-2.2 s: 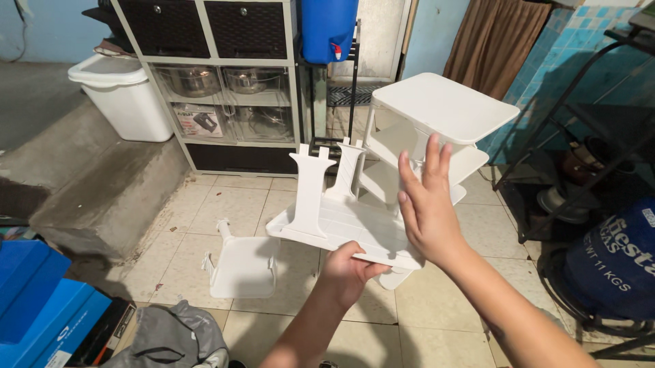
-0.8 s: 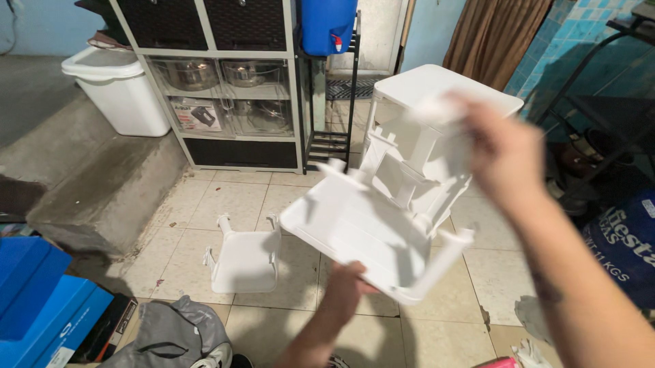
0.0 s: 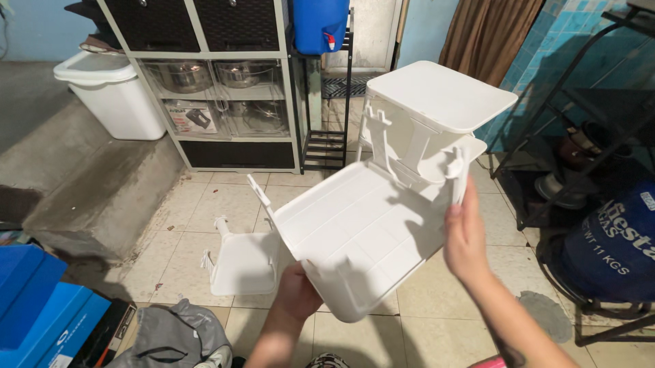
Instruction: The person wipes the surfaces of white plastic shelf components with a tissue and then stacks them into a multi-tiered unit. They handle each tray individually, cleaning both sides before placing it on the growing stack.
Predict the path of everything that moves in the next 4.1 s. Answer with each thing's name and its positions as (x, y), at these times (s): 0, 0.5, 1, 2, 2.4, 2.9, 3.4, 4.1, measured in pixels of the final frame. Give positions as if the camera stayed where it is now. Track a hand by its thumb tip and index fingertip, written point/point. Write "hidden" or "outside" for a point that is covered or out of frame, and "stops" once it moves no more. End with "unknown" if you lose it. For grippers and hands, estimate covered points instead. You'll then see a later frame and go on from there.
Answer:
white plastic shelf tray with legs: (358, 235) (381, 270) (381, 254) (377, 227) (398, 227) (402, 221) (419, 238) (585, 73)
white tissue: (457, 179) (461, 127) (433, 198) (419, 139) (361, 246) (376, 236) (455, 220) outside
left hand: (314, 260)/(337, 249) (313, 273)/(338, 277) (313, 274)/(333, 277) (331, 253)/(349, 228) (363, 273)/(381, 248) (353, 270)/(374, 243) (370, 276)/(392, 246) (383, 108)/(385, 105)
right hand: (449, 203)/(457, 169) (475, 147)/(468, 116) (425, 207)/(432, 163) (471, 191)/(439, 152) (371, 254)/(365, 220) (375, 283)/(357, 249) (405, 221)/(394, 186) (619, 150)/outside

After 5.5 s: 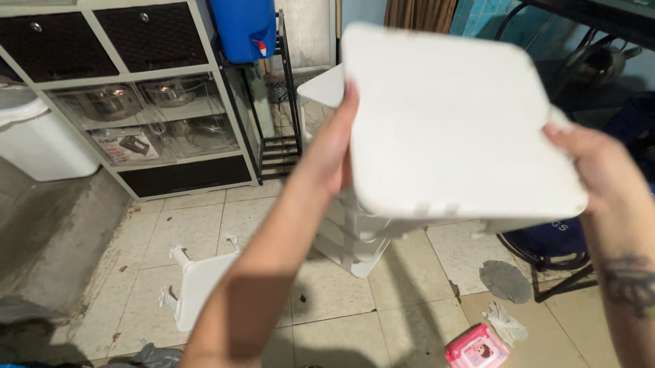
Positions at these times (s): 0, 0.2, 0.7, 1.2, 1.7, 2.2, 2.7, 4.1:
white plastic shelf tray with legs: (455, 123) (525, 72) (528, 5) (378, 29) (386, 31) (420, 27) (386, 86) (389, 34)
white tissue: (558, 120) (618, 115) (592, 11) (423, 32) (388, 49) hidden hidden (463, 96)
white multi-tier shelf stack: (348, 227) (348, 227) (365, 172) (371, 181) (365, 186) stops
left hand: (358, 79)/(395, 81) (310, 59)/(348, 53) (370, 167)/(349, 150) (340, 179)/(327, 155) (347, 118)/(321, 75) (240, 52)/(234, 41) (279, 48)/(267, 28) (325, 103)/(321, 62)
right hand: (544, 126)/(525, 127) (604, 84)/(578, 82) outside outside (390, 27)/(394, 20) outside outside (463, 55)/(454, 62)

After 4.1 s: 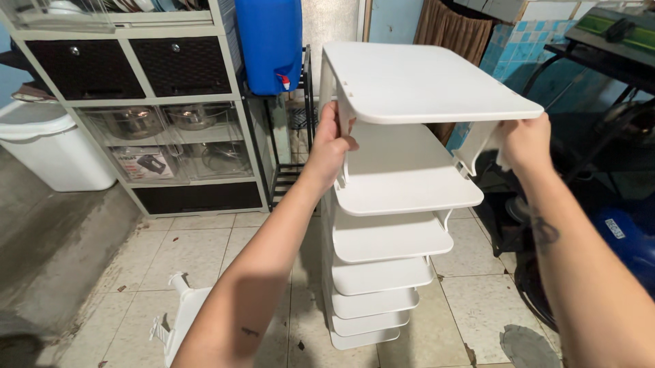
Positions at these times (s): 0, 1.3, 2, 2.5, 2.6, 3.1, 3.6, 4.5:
white plastic shelf tray with legs: (425, 82) (416, 90) (415, 90) (420, 94) (423, 94) (429, 108) (444, 105) (438, 115)
white tissue: (501, 149) (478, 160) (477, 161) (479, 161) (481, 162) (496, 162) hidden hidden
left hand: (351, 148)/(351, 106) (342, 154)/(338, 110) (343, 152)/(339, 111) (342, 157)/(340, 118) (345, 161)/(341, 119) (314, 135)/(311, 110) (330, 142)/(324, 137) (345, 100)/(354, 97)
right hand: (504, 107)/(492, 112) (479, 145)/(473, 123) (475, 144)/(469, 127) (477, 142)/(472, 120) (478, 140)/(472, 120) (477, 125)/(472, 111) (470, 131)/(474, 109) (439, 166)/(440, 153)

